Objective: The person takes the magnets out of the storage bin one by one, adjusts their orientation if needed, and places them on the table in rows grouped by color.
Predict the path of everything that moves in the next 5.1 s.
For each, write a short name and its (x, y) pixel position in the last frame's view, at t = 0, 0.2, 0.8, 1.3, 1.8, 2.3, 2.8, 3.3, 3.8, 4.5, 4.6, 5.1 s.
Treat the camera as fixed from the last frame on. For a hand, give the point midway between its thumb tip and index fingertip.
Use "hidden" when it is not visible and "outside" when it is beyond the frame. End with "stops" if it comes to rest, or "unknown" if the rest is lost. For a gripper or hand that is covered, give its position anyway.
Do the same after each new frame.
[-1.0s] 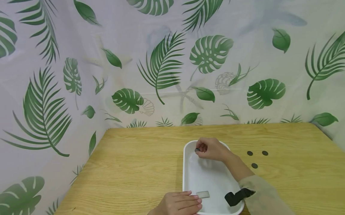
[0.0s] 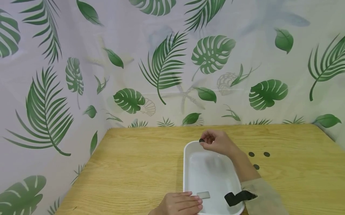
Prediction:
round black magnet: (201, 140) (202, 139) (208, 139) (218, 141) (229, 142) (242, 147) (253, 149) (263, 154) (270, 158) (273, 164) stops
right hand: (205, 140) (205, 139) (211, 139) (220, 140) (229, 141) (242, 145) (251, 147) (260, 150) (266, 155) (268, 161) stops

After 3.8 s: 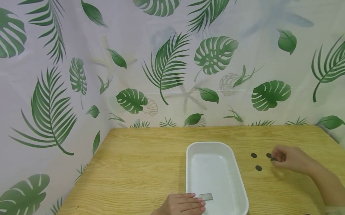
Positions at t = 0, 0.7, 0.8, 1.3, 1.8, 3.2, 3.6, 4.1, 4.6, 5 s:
round black magnet: (273, 159) (276, 166) (276, 166) stops
right hand: (269, 156) (271, 163) (271, 163) (271, 164) (270, 163) (270, 156) (266, 156) (256, 157) (242, 152) (229, 150)

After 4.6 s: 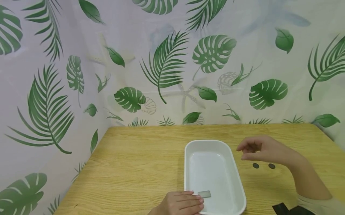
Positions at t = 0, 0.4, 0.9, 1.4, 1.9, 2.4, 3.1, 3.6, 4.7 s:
rectangular silver magnet: (204, 194) (204, 194) (204, 194) (204, 194) (204, 194) (204, 194) (202, 185) (199, 183) (196, 174)
right hand: (240, 150) (227, 148) (207, 151) (199, 160) (205, 176) (208, 185) (206, 177) (207, 175) (200, 168)

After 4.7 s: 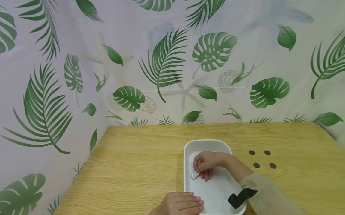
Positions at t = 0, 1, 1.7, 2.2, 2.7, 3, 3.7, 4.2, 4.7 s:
rectangular silver magnet: (196, 174) (196, 171) (195, 165) (196, 157) (200, 148) (204, 142) (220, 143) (233, 148) (247, 154)
right hand: (200, 167) (200, 167) (199, 160) (201, 154) (205, 146) (209, 140) (223, 140) (237, 145) (248, 152)

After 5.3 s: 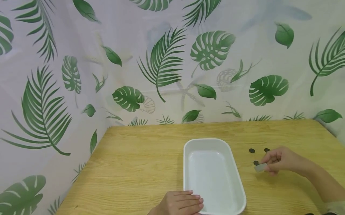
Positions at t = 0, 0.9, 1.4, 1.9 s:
rectangular silver magnet: (261, 167) (269, 177) (269, 177) hidden
right hand: (262, 162) (269, 172) (269, 173) unknown

